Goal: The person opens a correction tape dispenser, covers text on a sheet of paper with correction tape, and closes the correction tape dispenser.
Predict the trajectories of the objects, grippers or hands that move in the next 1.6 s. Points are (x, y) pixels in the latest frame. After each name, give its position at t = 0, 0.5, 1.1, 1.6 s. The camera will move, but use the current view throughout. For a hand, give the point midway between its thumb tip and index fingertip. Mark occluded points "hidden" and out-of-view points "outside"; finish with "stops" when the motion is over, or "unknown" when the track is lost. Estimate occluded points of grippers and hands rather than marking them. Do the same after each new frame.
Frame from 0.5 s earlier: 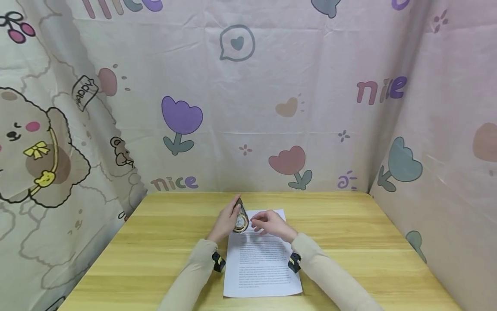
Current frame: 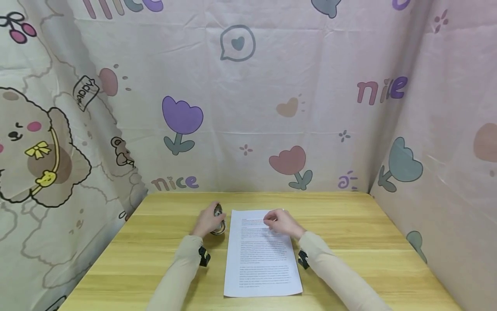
black and yellow correction tape dispenser: (220, 221) (200, 229) (193, 231) (191, 232)
left hand: (216, 209) (195, 218) (188, 227) (187, 227)
right hand: (259, 223) (268, 222) (278, 219) (284, 218)

